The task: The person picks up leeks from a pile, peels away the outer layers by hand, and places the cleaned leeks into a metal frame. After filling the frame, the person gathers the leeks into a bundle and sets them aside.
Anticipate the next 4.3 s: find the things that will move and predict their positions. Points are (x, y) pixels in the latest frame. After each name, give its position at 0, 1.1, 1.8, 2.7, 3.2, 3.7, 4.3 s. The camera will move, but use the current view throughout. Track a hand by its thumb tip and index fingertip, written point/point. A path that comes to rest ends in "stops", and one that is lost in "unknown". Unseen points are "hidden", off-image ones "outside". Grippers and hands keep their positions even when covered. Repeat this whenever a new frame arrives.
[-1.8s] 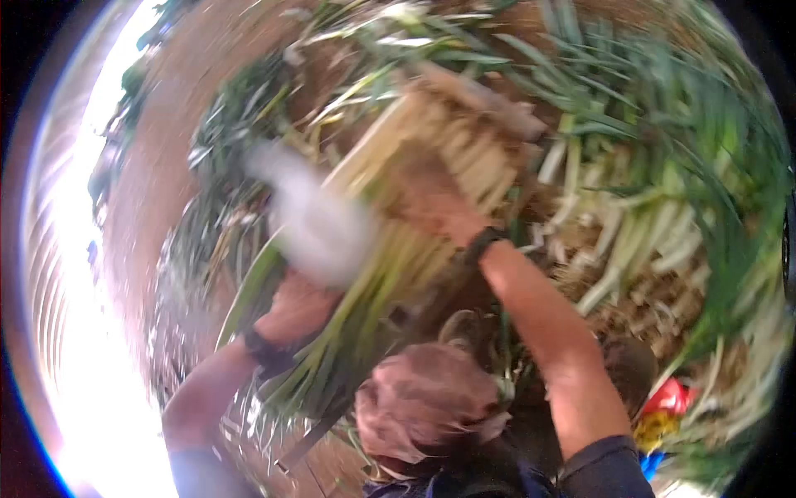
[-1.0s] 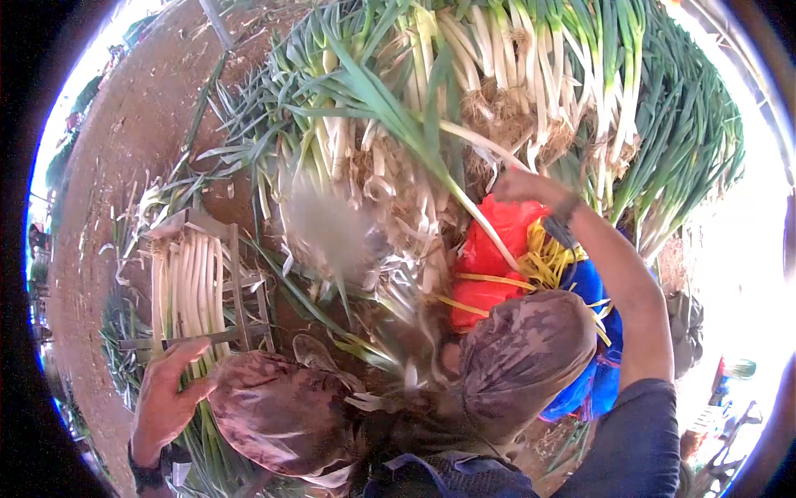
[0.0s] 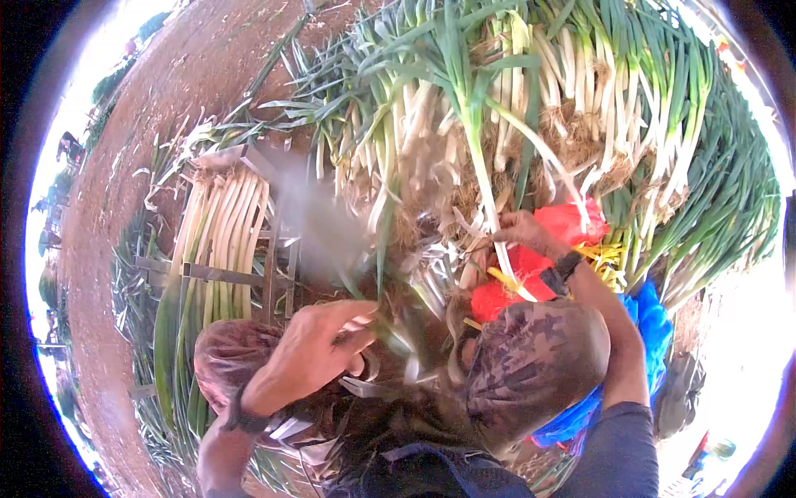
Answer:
bunch of leeks: (474, 137) (375, 130) (330, 122) (307, 166) (304, 156) (306, 155) (301, 166)
thin curved leek: (507, 116) (460, 133) (438, 122) hidden hidden hidden hidden
left hand: (368, 334)/(369, 304) (362, 269)/(376, 253) (331, 252)/(337, 226) (322, 208)/(339, 209) (319, 200)/(339, 202) (328, 209)/(346, 214) (323, 212)/(342, 218)
right hand: (491, 232)/(489, 232) (481, 217)/(483, 218) (442, 180)/(445, 175) (409, 146)/(402, 142) (443, 125)/(462, 124) (402, 114)/(410, 110) (401, 171)/(416, 163)

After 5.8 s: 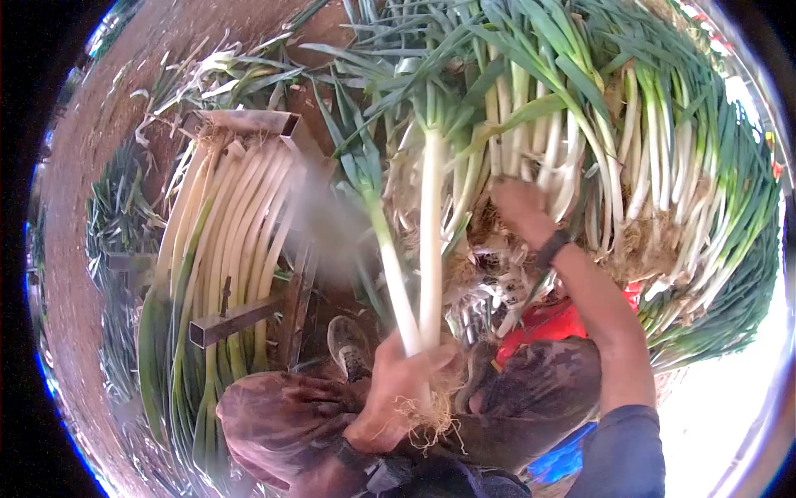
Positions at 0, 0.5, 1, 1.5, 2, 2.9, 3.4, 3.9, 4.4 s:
bunch of leeks: (404, 218) (403, 220) (403, 253) (445, 324) (437, 415) (389, 490) (376, 474) (372, 486) (376, 485)
left hand: (453, 341)/(447, 330) (451, 354)/(441, 335) (440, 353)/(436, 342) (460, 436)/(457, 395) (410, 487)/(413, 452) outside outside stops
right hand: (503, 199)/(505, 192) (488, 170)/(497, 153) (470, 310)/(472, 301) (456, 422)/(467, 406) outside/(439, 485) (410, 353)/(404, 340) (408, 364)/(411, 363) (541, 276)/(538, 274) (403, 338)/(396, 327)

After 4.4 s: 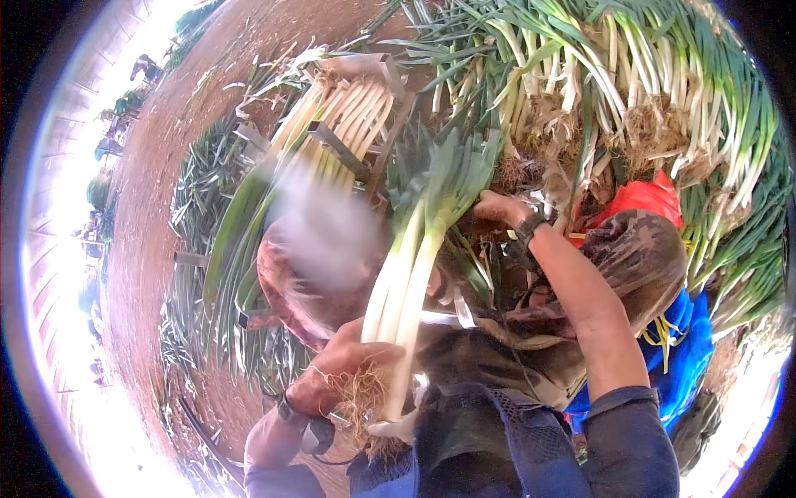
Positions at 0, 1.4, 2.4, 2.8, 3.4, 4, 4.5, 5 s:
bunch of leeks: (414, 249) (410, 260) (398, 134) (464, 140) (475, 171) (482, 172) (474, 170) (473, 186)
left hand: (399, 347)/(405, 326) (401, 352)/(406, 329) (465, 209)/(461, 154) (492, 210)/(492, 193) (488, 222)/(482, 221) (502, 224)/(489, 229) (488, 218)/(483, 218) (473, 235)/(489, 219)
right hand: (461, 214)/(457, 210) (481, 158)/(482, 152) (302, 105)/(284, 33) unknown

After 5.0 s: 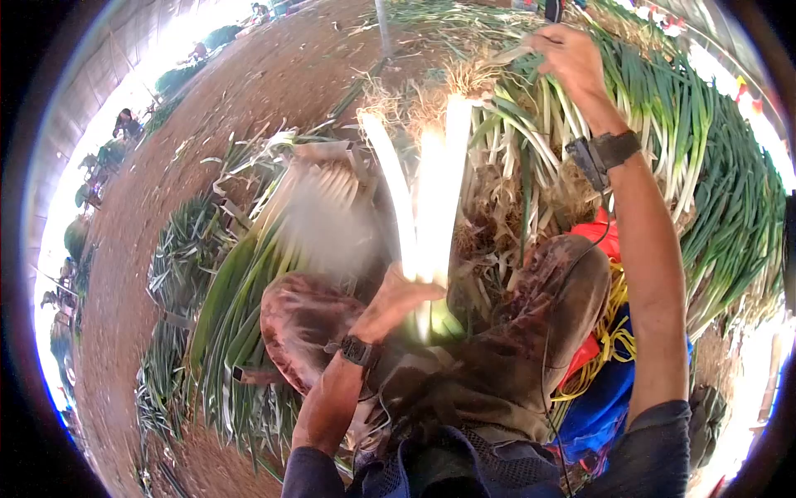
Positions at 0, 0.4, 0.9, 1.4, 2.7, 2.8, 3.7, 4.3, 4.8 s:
bunch of leeks: (427, 249) (429, 250) (428, 251) (421, 185) (445, 176) (422, 142) (168, 321) (287, 256) (311, 237)
left hand: (429, 286)/(443, 275) (440, 285)/(442, 268) (443, 288)/(443, 271) (417, 183)/(413, 170) (468, 194)/(463, 179) (456, 131)/(451, 119) (173, 348)/(163, 338) (276, 274)/(279, 271) (307, 244)/(302, 237)
right hand: (521, 39)/(527, 29) (474, 146)/(464, 141) (499, 140)/(496, 117) (391, 111)/(387, 104) (430, 89)/(346, 72) outside (356, 235)/(356, 229) (288, 277)/(287, 278) (319, 274)/(305, 272)

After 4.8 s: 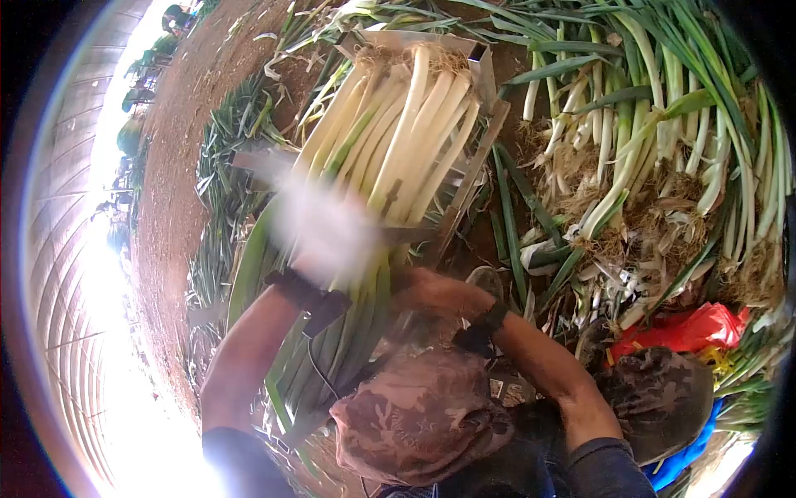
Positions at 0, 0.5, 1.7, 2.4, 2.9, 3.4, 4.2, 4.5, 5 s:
bunch of leeks: (386, 218) (385, 237) (401, 219) (397, 227) stops
small bunch of leeks: hidden hidden (728, 172) (722, 137) (627, 228) (540, 252) (547, 262) (548, 278) (554, 347)
left hand: (377, 228)/(371, 209) (362, 262)/(358, 240) (395, 262)/(384, 233) (394, 451)/(389, 400) (623, 313)/(624, 303) (573, 316)/(572, 318) (573, 312)/(583, 314) (570, 313)/(576, 320) (527, 436)/(528, 421)
right hand: (393, 297)/(371, 278) (384, 291)/(374, 271) (523, 216)/(528, 215) (723, 211)/(730, 203) (606, 327)/(616, 320) (649, 207)/(654, 203) (575, 363)/(582, 367) (567, 392)/(581, 379) (635, 304)/(640, 289)

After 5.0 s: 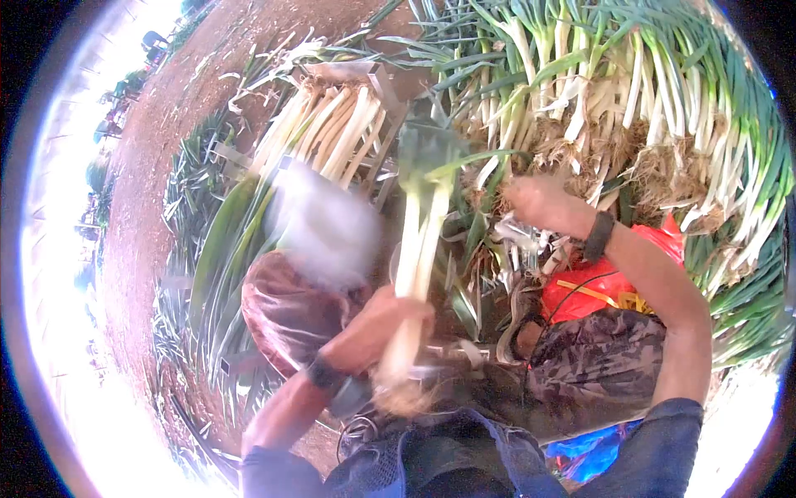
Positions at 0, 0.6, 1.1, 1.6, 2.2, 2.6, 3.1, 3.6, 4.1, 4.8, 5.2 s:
small bunch of leeks: (425, 224) (409, 269) (398, 270) (414, 132) (493, 114) (527, 131) (474, 123) (501, 157) (249, 75) (89, 296) hidden
left hand: (428, 315)/(431, 310) (389, 372)/(391, 361) (377, 367)/(381, 359) (302, 147)/(351, 156) (429, 199)/(415, 182) (315, 113)/(321, 102) (528, 184)/(468, 100) (539, 192)/(535, 152) (297, 38)/(279, 8) unknown
right hand: (515, 211)/(519, 201) (452, 185)/(461, 181) (495, 233)/(476, 204) (381, 149)/(365, 105) outside (491, 86)/(461, 60) (443, 25)/(426, 10) outside (408, 85)/(387, 17) (326, 259)/(266, 44) (455, 153)/(447, 108)

